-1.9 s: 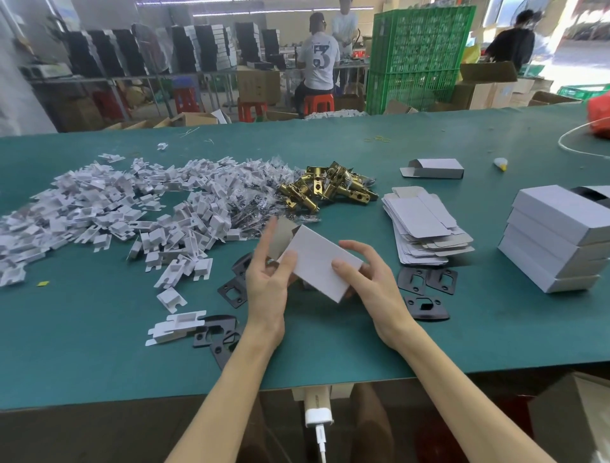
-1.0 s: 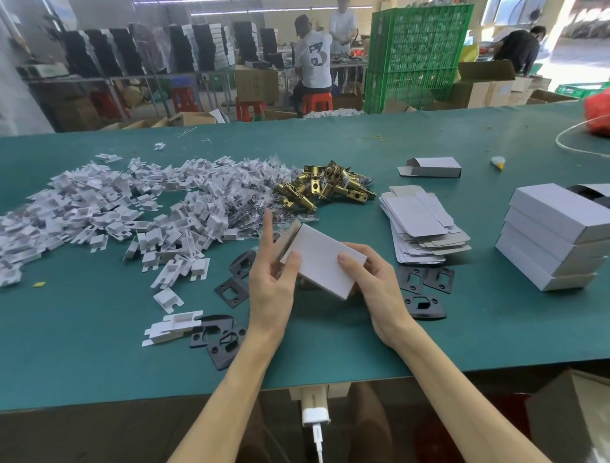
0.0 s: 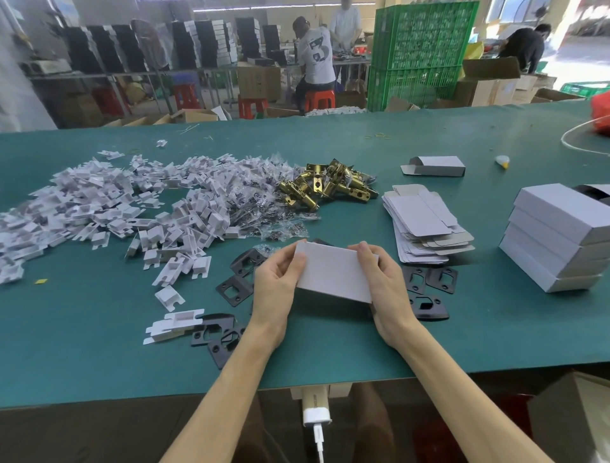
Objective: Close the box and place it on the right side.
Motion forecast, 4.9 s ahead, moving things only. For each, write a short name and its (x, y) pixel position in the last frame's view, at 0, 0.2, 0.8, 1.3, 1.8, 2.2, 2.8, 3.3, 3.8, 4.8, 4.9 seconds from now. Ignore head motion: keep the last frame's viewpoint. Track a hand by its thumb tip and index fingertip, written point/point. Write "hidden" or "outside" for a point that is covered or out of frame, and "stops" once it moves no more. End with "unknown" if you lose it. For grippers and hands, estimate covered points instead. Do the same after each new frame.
white cardboard box: (334, 272) (334, 272) (334, 273) (333, 271) (334, 268) (323, 271) (328, 270) (509, 274) (529, 284) (526, 266) (526, 266)
left hand: (303, 251)/(307, 242) (300, 250)/(313, 242) (298, 254)/(303, 238) (304, 254)/(309, 239) (310, 254)/(305, 228) (297, 257)/(298, 241) (301, 256)/(303, 239) (316, 265)/(332, 261) (318, 270)/(336, 267) stops
right hand: (361, 243)/(347, 253) (360, 243)/(345, 254) (358, 244)/(345, 257) (355, 244)/(345, 258) (355, 242)/(349, 257) (318, 268)/(342, 239) (306, 287)/(339, 248) (481, 279)/(527, 258) (476, 303)/(474, 281) (430, 249)/(440, 219) (411, 241)/(425, 210)

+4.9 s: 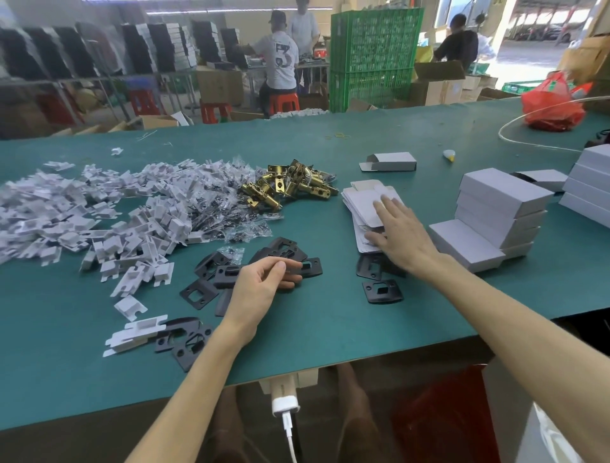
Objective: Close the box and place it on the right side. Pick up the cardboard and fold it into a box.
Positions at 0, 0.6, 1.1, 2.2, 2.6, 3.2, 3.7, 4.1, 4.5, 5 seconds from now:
white folding cardboard carton: (373, 206) (333, 204) (280, 241) (267, 247) (266, 247) (277, 260) (278, 263) (285, 264) (291, 267) (304, 260)
left hand: (279, 264)/(297, 266) (276, 261)/(293, 261) (266, 241)/(279, 240) (273, 255)/(276, 229) (271, 253)/(275, 229) (269, 254)/(271, 243) (258, 248)/(266, 244) (251, 241)/(266, 252) (271, 248)/(285, 253) (283, 255)/(291, 272)
right hand: (367, 232)/(378, 202) (369, 192)/(366, 205) (323, 256)/(314, 255) (303, 273)/(292, 268) (304, 274)/(291, 274) (303, 257)/(293, 274) (299, 256)/(306, 284) (298, 240)/(315, 273) (308, 240)/(302, 274) (326, 236)/(312, 262)

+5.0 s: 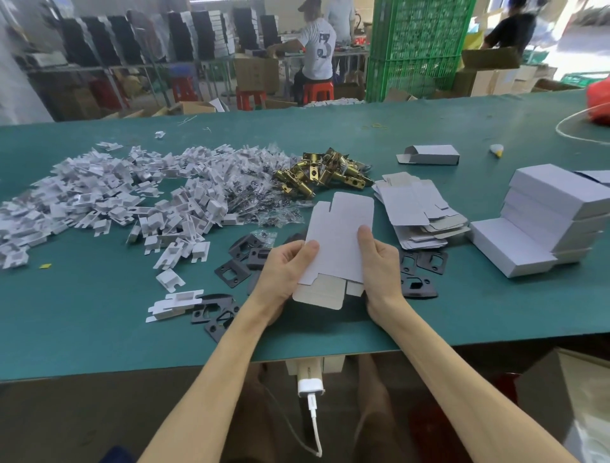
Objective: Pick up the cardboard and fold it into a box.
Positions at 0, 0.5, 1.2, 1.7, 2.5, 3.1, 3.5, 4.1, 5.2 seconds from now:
white folding cardboard carton: (336, 248) (319, 246) (325, 258) (323, 266) (327, 271) (325, 271) (327, 274) (296, 249) (330, 235)
left hand: (316, 242)/(323, 259) (322, 240)/(296, 209) (307, 240)/(307, 228) (305, 239)/(305, 233) (308, 241)/(304, 220) (310, 242)/(306, 219) (313, 243)/(311, 229) (271, 222)/(270, 225) (283, 249)/(301, 236)
right hand: (361, 226)/(344, 250) (332, 235)/(336, 211) (332, 238)/(338, 217) (330, 245)/(330, 229) (330, 245)/(327, 229) (328, 242)/(329, 230) (328, 243)/(331, 231) (322, 240)/(317, 234) (356, 225)/(347, 232)

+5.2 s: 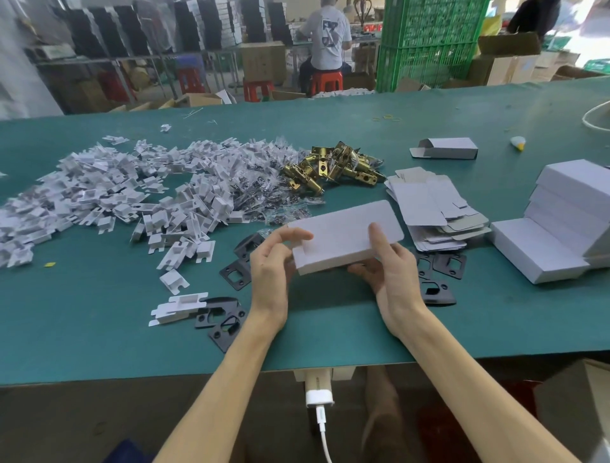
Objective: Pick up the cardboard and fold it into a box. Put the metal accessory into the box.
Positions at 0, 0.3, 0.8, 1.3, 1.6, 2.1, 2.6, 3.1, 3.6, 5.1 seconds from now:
white folding cardboard carton: (341, 237) (334, 239) (333, 241) (332, 245) (333, 246) (336, 248) (320, 235) (329, 245) (333, 240) (303, 225)
left hand: (291, 251)/(311, 238) (287, 233)/(281, 215) (282, 233)/(289, 218) (281, 226)/(295, 216) (283, 231)/(293, 215) (298, 232)/(292, 216) (277, 237)/(277, 226) (300, 242)/(319, 234) (303, 233)/(340, 238) (296, 220)/(307, 231)
right hand: (369, 226)/(359, 233) (349, 244)/(345, 242) (347, 244)/(344, 241) (348, 243)/(349, 235) (346, 245)/(348, 237) (347, 247)/(349, 240) (347, 233)/(345, 224) (325, 264)/(344, 226) (334, 255)/(336, 235) (301, 191)/(305, 177)

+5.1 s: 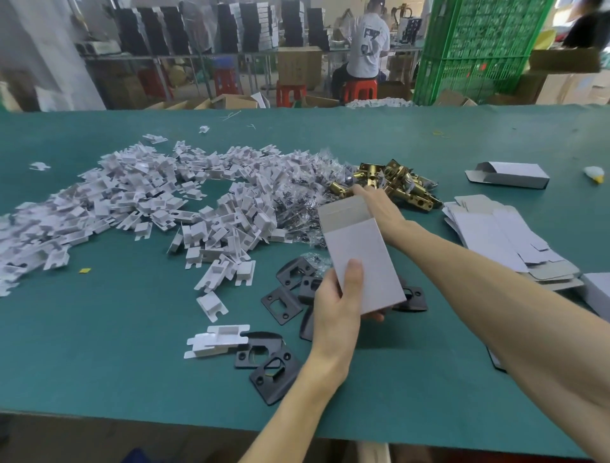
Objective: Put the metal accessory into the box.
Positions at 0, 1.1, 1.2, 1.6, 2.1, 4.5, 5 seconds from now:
white folding cardboard carton: (363, 260) (386, 283) (389, 287) (393, 288) (401, 299) (373, 302) (371, 285)
brass door latch: hidden (392, 208) (393, 220) (397, 234) (385, 241) hidden hidden
white plastic insert: (228, 334) (228, 334) (228, 334) (228, 334) (228, 334) (296, 220) (362, 218)
left hand: (358, 256)/(365, 265) (398, 292)/(381, 272) (399, 294)/(383, 272) (400, 297)/(387, 270) (406, 304)/(393, 273) (359, 273)/(366, 267) (367, 273)/(369, 269)
right hand: (350, 213)/(356, 198) (374, 205)/(391, 187) (376, 218)/(391, 200) (378, 231)/(397, 219) (371, 261)/(371, 255) (301, 232)/(297, 206) (368, 219)/(356, 204)

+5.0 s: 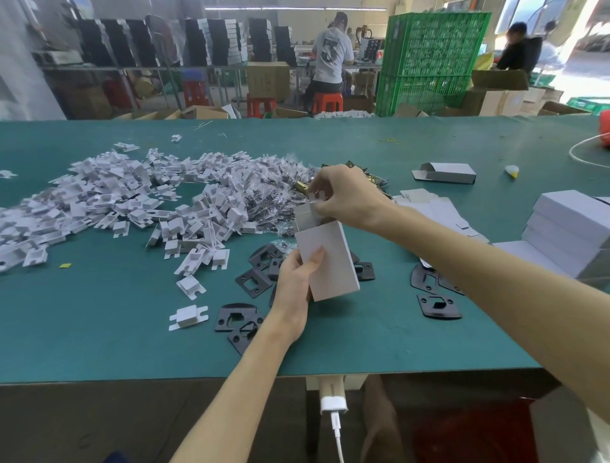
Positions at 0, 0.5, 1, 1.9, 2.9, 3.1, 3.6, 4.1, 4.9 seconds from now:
white folding cardboard carton: (327, 258) (329, 259) (336, 259) (342, 246) (340, 260) (340, 262) (341, 261) (342, 264) (343, 242)
black metal strike plate: hidden hidden hidden hidden (330, 198) (340, 218) (340, 223) hidden hidden
left hand: (322, 247)/(325, 247) (324, 247)/(325, 245) (337, 255)/(328, 247) (327, 276)/(328, 265) (350, 264)/(333, 250) (349, 266)/(333, 252) (349, 264)/(333, 251) (350, 267)/(335, 254) (337, 275)/(331, 258)
right hand: (320, 203)/(311, 191) (327, 211)/(318, 209) (345, 210)/(349, 220) (282, 265)/(282, 256) (328, 197)/(327, 184) (336, 215)/(336, 205) (333, 217)/(331, 216) (312, 227)/(334, 231) (283, 236)/(275, 242)

